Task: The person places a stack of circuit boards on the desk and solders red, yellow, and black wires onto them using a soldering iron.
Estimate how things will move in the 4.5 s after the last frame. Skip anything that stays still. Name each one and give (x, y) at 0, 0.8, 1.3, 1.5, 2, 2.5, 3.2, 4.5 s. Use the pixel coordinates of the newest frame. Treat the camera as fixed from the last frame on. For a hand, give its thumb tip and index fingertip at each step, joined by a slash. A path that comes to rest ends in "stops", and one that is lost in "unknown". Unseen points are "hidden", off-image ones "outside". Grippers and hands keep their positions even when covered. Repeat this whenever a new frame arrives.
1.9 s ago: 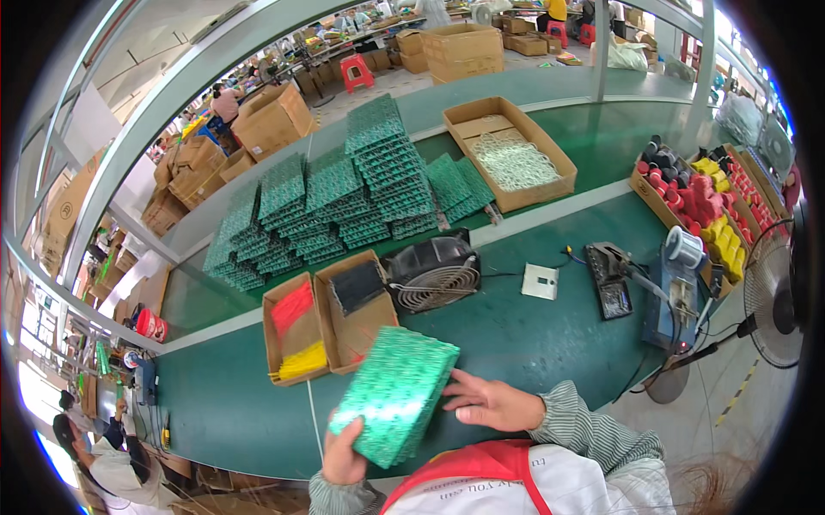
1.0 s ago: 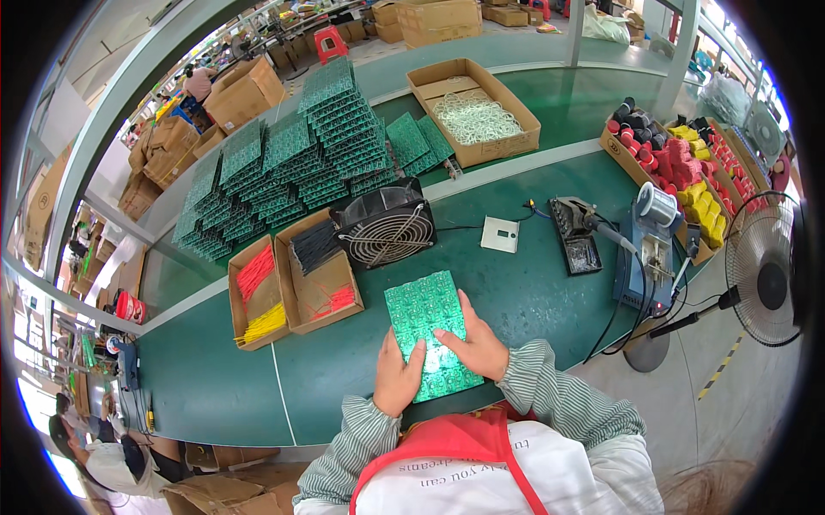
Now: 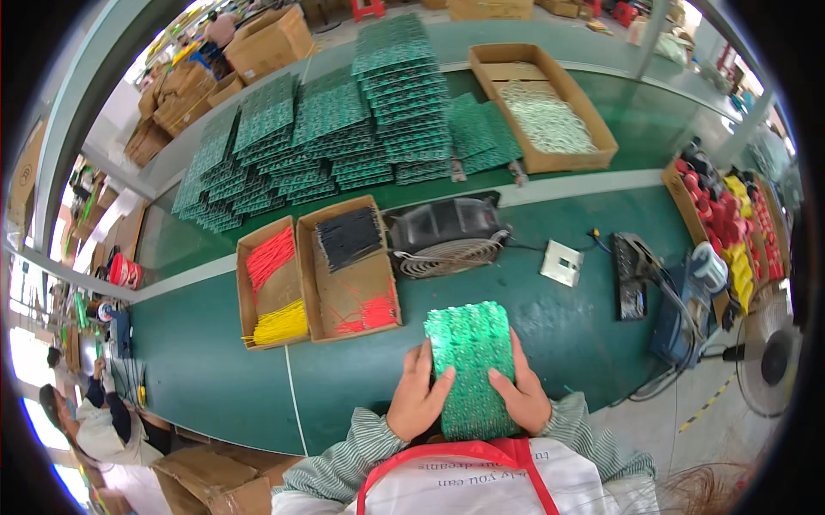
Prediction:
soldering iron with solder feeder: (665, 286) (665, 286) (665, 286) (665, 286) (674, 293) (688, 316) (630, 343) (605, 369)
bunch of red wires: hidden hidden hidden hidden hidden hidden (274, 247) (307, 278)
left hand: (449, 373)/(430, 338) (364, 343)/(365, 332) (282, 252)/(277, 242) (281, 252)/(276, 246) (281, 248)/(275, 246) (274, 243)/(272, 246) (275, 249)/(273, 238) (311, 284)/(310, 277)
right hand: (494, 373)/(511, 328) (491, 353)/(496, 310) (531, 349)/(546, 307) (624, 316)/(632, 294) (662, 276)/(664, 271) (679, 303)/(680, 304) (615, 325)/(619, 321) (576, 362)/(586, 348)

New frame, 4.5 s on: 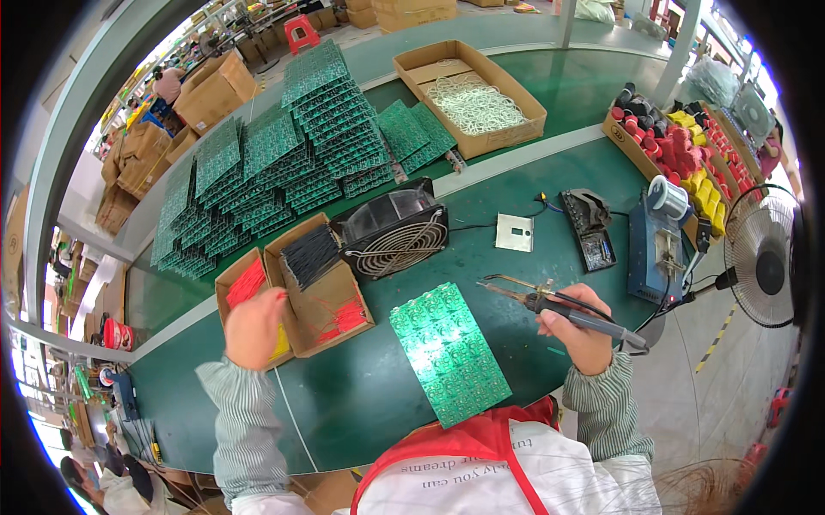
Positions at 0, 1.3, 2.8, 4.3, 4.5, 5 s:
soldering iron with solder feeder: (574, 314) (530, 352) (518, 349) (508, 349) stops
bunch of red wires: (277, 297) (391, 342) stops
left hand: (282, 303)/(279, 297) (408, 347)/(398, 342) stops
right hand: (545, 316)/(552, 302) (501, 361)/(508, 345) (491, 356)/(499, 343) (482, 358)/(493, 345) stops

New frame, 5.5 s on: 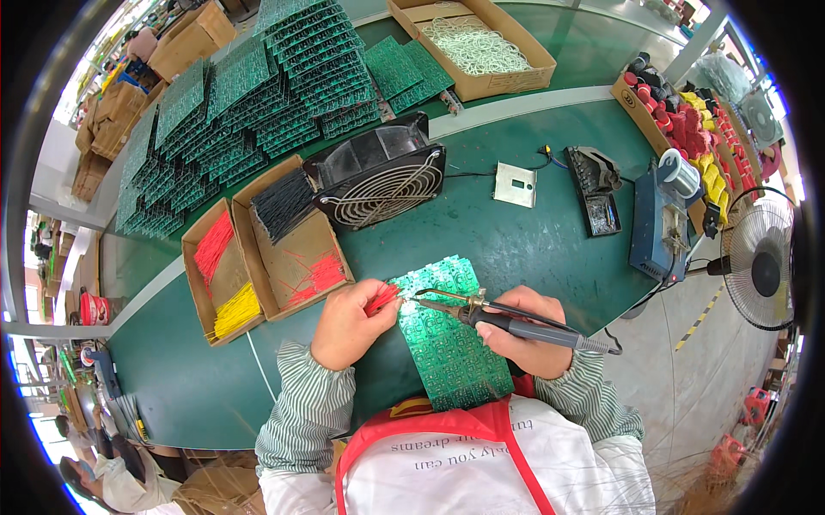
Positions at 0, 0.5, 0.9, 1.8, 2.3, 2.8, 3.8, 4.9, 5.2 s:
soldering iron with solder feeder: (517, 327) (516, 331) (517, 329) (515, 330) (526, 326) (535, 326) (537, 317) stops
bunch of red wires: (379, 300) (379, 300) (379, 301) (379, 301) (379, 301) (356, 302) (401, 292) stops
left hand: (397, 306)/(383, 304) (398, 306)/(385, 304) (398, 306)/(385, 305) (396, 306)/(384, 302) (395, 305)/(385, 302) (363, 304)/(357, 300) (419, 298)/(408, 293) (416, 299)/(401, 294) (416, 299)/(400, 294)
right hand: (482, 330)/(494, 316) (480, 335)/(493, 319) (482, 331)/(496, 318) (480, 334)/(493, 318) (491, 330)/(505, 315) (499, 329)/(512, 313) (504, 321)/(514, 307) stops

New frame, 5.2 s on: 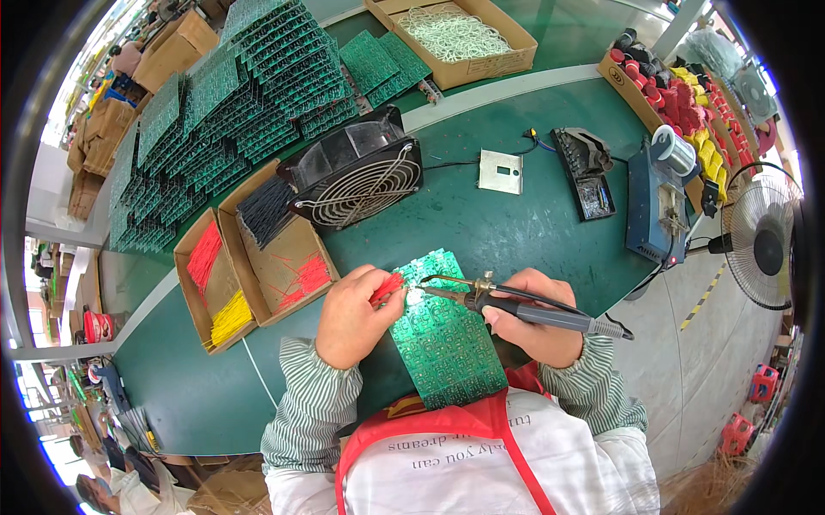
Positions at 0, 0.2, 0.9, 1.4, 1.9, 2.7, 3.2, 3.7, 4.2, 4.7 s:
soldering iron with solder feeder: (523, 312) (532, 311) (550, 305) (544, 304) (551, 303) (569, 303) (561, 300) (568, 303) (560, 303) (571, 300)
bunch of red wires: (385, 287) (385, 287) (407, 285) (410, 281) (407, 281) (434, 270) stops
left hand: (402, 296)/(387, 292) (402, 295)/(385, 293) (414, 288)/(405, 283) (419, 288)/(415, 280) (417, 288)/(414, 280) (441, 275)/(430, 268) stops
right hand: (490, 315)/(502, 300) (497, 312)/(509, 298) (516, 307)/(527, 294) (510, 304)/(521, 292) (516, 305)/(530, 293) (536, 301)/(546, 291) (528, 301)/(539, 289) (534, 303)/(545, 291) (528, 302)/(540, 292) (537, 298)/(548, 287)

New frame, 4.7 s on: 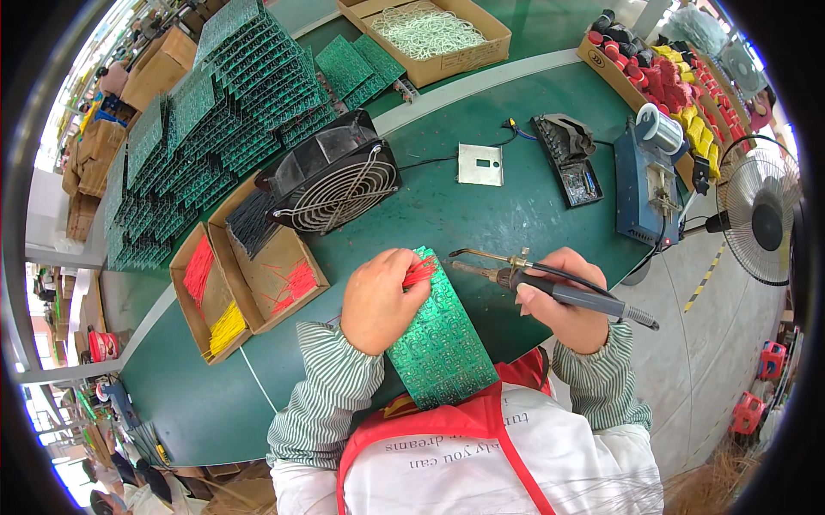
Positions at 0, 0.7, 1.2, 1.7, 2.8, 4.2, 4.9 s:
soldering iron with solder feeder: (557, 292) (560, 295) (549, 266) (548, 268) (573, 269) (575, 281) (580, 294)
bunch of red wires: (418, 272) (247, 319) (290, 327) (293, 320) (256, 320) (279, 327) (295, 360)
left hand: (422, 280)/(412, 270) (261, 302)/(265, 300) (297, 308)/(296, 309) (306, 306)/(303, 311) (263, 301)/(261, 296) (287, 333)/(292, 336) (293, 371)/(290, 364)
right hand: (521, 293)/(533, 280) (527, 297)/(538, 283) (550, 266)/(555, 259) (541, 275)/(548, 260) (557, 270)/(562, 261) (559, 277)/(567, 267) (555, 290)/(563, 276)

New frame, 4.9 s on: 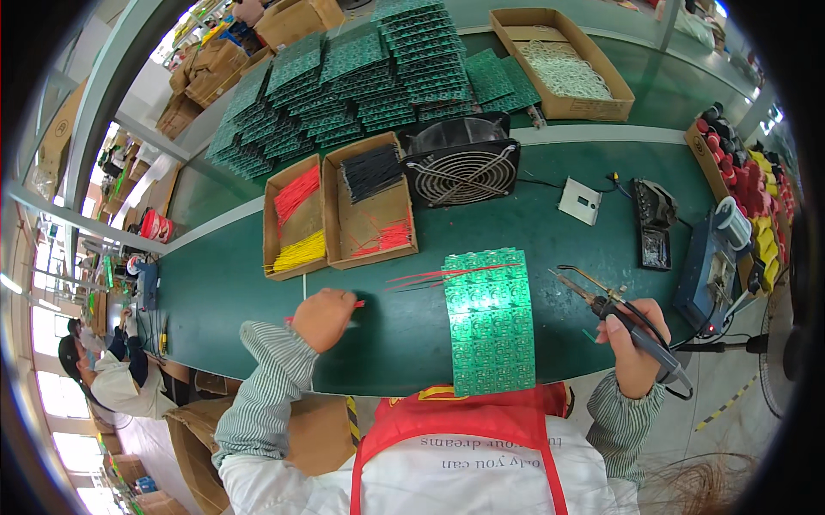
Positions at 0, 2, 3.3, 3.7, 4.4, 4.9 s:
soldering iron with solder feeder: (629, 330) (567, 336) (578, 339) (577, 336) (594, 340) (597, 341)
bunch of red wires: (351, 305) (441, 296) (459, 293) (461, 294) (393, 244) (485, 292)
left hand: (344, 314)/(344, 308) (454, 305)/(441, 299) (474, 299)/(466, 294) (474, 299)/(466, 295) (415, 254)/(407, 252) (493, 300)/(485, 294)
right hand: (611, 319)/(620, 310) (535, 336)/(550, 324) (547, 335)/(562, 325) (545, 333)/(560, 322) (564, 336)/(579, 325) (567, 333)/(581, 325)

